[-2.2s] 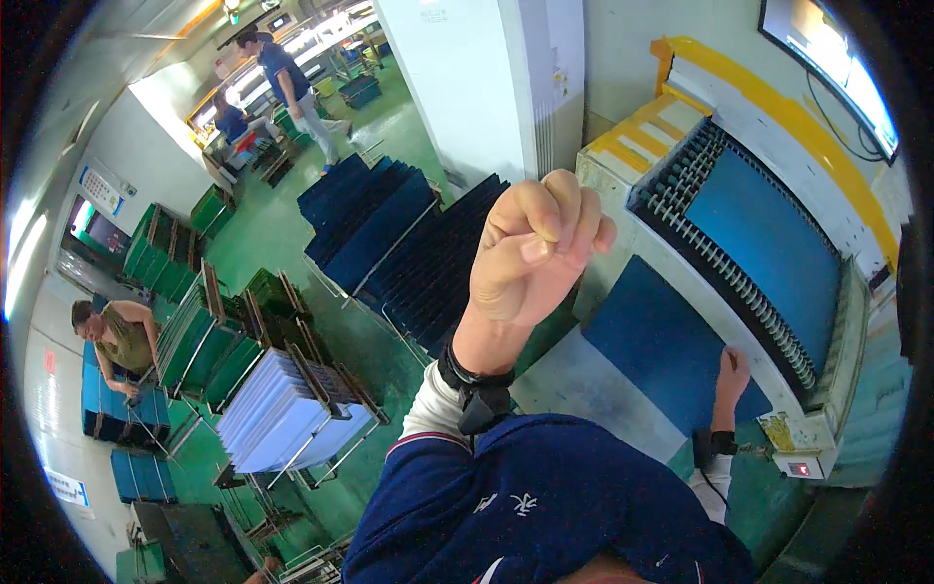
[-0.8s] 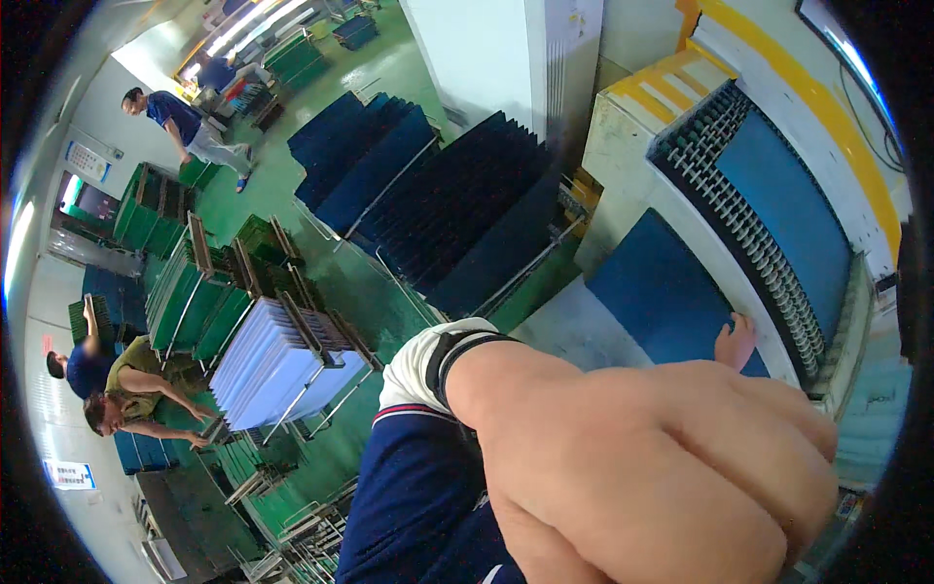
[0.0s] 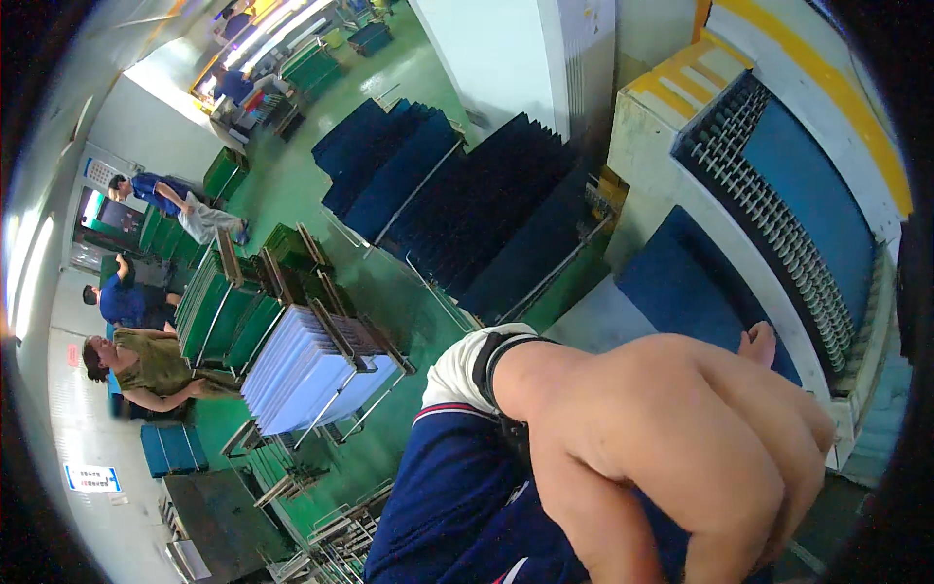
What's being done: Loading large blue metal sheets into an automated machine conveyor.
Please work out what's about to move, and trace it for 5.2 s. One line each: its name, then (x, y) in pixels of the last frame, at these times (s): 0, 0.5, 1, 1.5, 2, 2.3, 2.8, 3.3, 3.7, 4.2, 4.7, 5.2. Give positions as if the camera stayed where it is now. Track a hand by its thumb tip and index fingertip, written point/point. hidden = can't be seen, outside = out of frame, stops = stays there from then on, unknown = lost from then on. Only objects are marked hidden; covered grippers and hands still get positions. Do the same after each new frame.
large blue metal sheet: (683, 292) (668, 280) (655, 286) (688, 314) (712, 336) (664, 277) (675, 332) (673, 326) (673, 313) (688, 326) (737, 296) (793, 256)
left hand: outside/(714, 580) outside outside (641, 382)/(707, 363) (650, 144)/(703, 213) (617, 551)/(691, 475) outside/(645, 565) outside outside outside/(590, 571) outside (751, 531)/(754, 580)
right hand: (746, 334)/(754, 334) (744, 336)/(753, 337) (741, 333)/(752, 334) (741, 340)/(752, 340) (739, 340)/(750, 339) (731, 346)/(741, 343) (717, 354)/(728, 348) (720, 355)/(730, 347) (718, 356)/(728, 347) (720, 357)/(729, 347) (796, 374)/(802, 370) (798, 365)/(796, 362)

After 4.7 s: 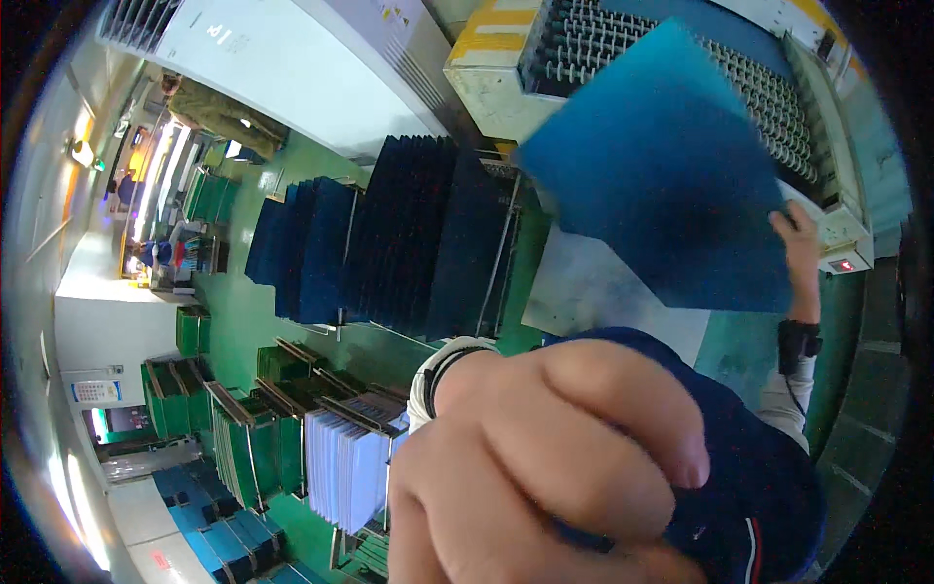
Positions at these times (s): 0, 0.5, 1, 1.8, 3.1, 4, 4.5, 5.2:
large blue metal sheet: (664, 182) (696, 109) (701, 104) (708, 95) (714, 70) stops
large blue metal sheet: (659, 200) (659, 200) (659, 200) (659, 200) (659, 200) (659, 200) (695, 229) (671, 260)
left hand: outside (726, 514)/outside (776, 449)/outside (763, 447)/(873, 435) (770, 473)/(790, 512) (584, 234)/(589, 200) (529, 260)/(531, 247) (507, 343)/(503, 333)
right hand: (772, 214)/(776, 206) (769, 205)/(765, 202) (728, 171)/(724, 175) (712, 158)/(707, 163) (698, 193)/(699, 174) (695, 195)/(694, 185) (685, 208)/(687, 198) (657, 267)/(657, 263)

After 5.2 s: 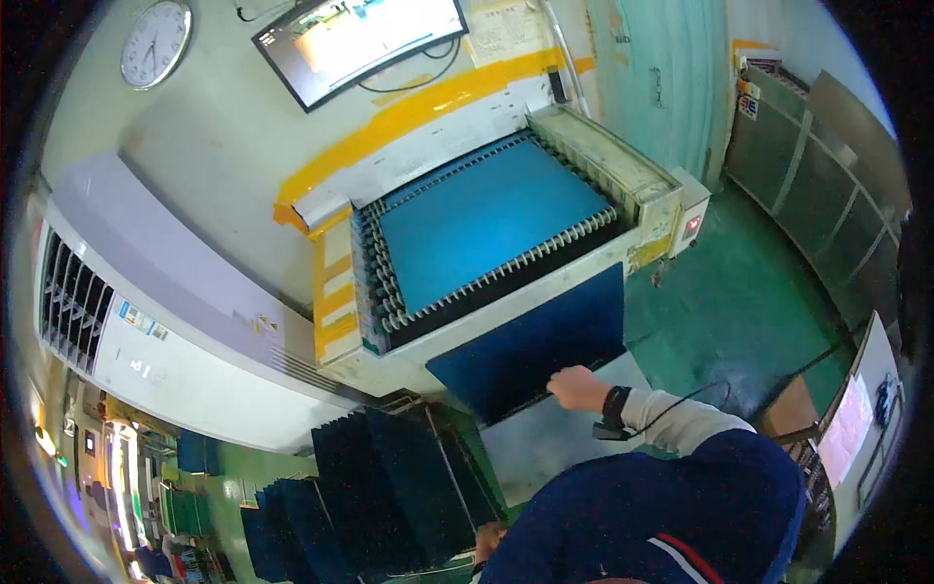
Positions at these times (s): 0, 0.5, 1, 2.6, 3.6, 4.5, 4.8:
large blue metal sheet: (555, 391) (562, 394) (563, 396) (568, 383) (561, 389) (515, 327) (513, 298)
left hand: (511, 527)/(503, 522) (514, 520)/(508, 518) (516, 528)/(510, 515) (510, 523)/(505, 522) (509, 525)/(504, 521) (502, 501)/(500, 496) (495, 518)/(493, 514)
right hand: (562, 395)/(561, 392) (570, 406)/(566, 402) (569, 408)/(566, 401) (564, 401)/(562, 398) (560, 398)/(558, 394) (600, 355)/(599, 347) (582, 358)/(575, 343)

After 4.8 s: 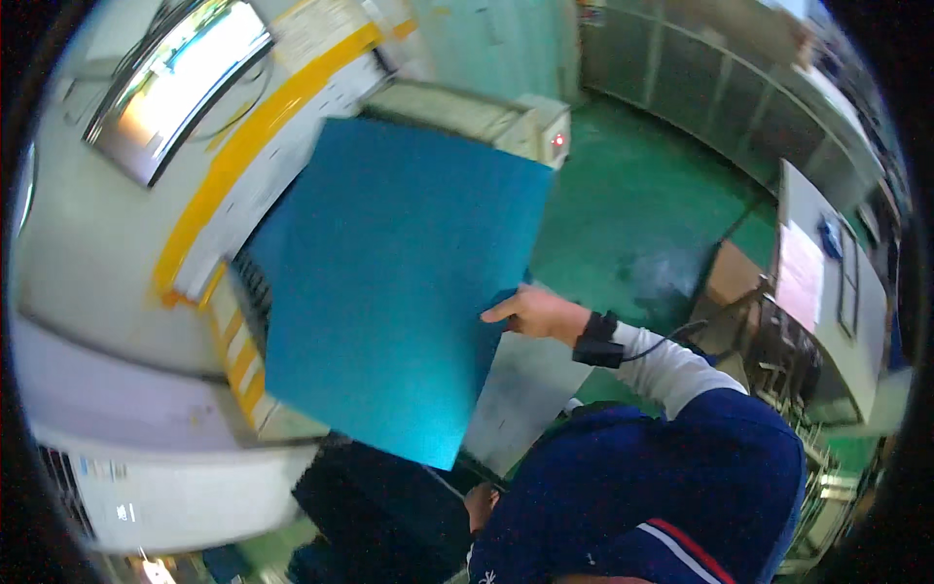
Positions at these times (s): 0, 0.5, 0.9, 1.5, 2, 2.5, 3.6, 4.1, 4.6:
large blue metal sheet: (401, 285) (391, 287) (387, 276) (385, 269) (385, 262) (381, 259) (374, 252) (367, 252) (362, 255)
left hand: (494, 492)/(490, 490) (493, 499)/(497, 499) (494, 501)/(498, 503) (497, 504)/(502, 507) (500, 508)/(504, 510) stops
right hand: (486, 319)/(474, 307) (465, 299)/(463, 301) (457, 287)/(461, 290) (447, 282)/(451, 285) (441, 277)/(446, 280) (437, 275)/(442, 277) (432, 268)/(437, 270) (424, 265)/(431, 267) (414, 269)/(415, 276)

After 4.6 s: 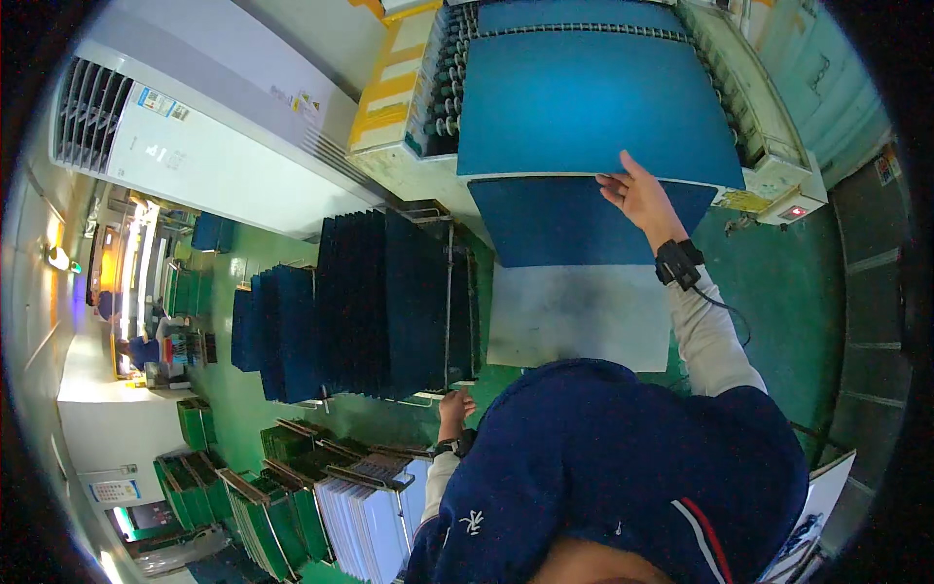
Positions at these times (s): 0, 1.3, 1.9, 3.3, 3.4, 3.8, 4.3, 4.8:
large blue metal sheet: (591, 102) (584, 64) stops
large blue metal sheet: (576, 222) (576, 222) (552, 269) (474, 355) (469, 353) (477, 345) (520, 329) (551, 326)
left hand: (460, 389)/(464, 393) (465, 391)/(465, 398) (467, 393)/(469, 400) (455, 297)/(449, 288) (456, 299)/(450, 288) (457, 310)/(458, 303) (455, 312)/(462, 312) (465, 295)/(467, 306)
right hand: (621, 158)/(613, 163) (602, 196)/(600, 181) (602, 217)/(604, 212) (543, 294)/(565, 295) (544, 291)/(565, 293) (555, 291)/(574, 287) (582, 284)/(589, 280) (577, 289)/(585, 286)

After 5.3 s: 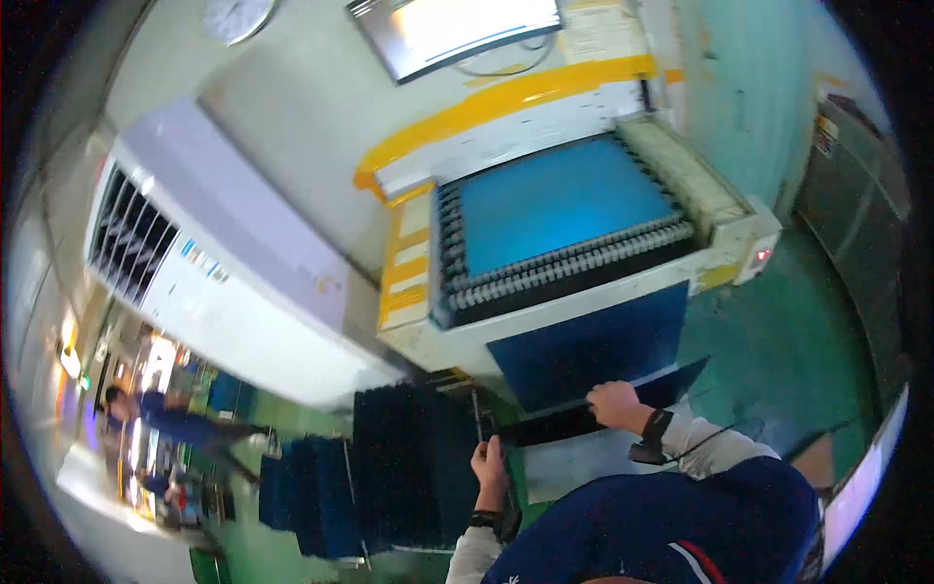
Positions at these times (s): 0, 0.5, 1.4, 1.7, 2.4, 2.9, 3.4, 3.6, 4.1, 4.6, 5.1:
left hand: (494, 437)/(497, 449) (490, 432)/(484, 433) (498, 439)/(490, 437) (500, 436)/(491, 434) (502, 432)/(492, 431) stops
right hand: (595, 409)/(596, 406) (595, 410)/(594, 406) (595, 411)/(599, 404) (599, 406)/(603, 397) (599, 400)/(603, 390) stops

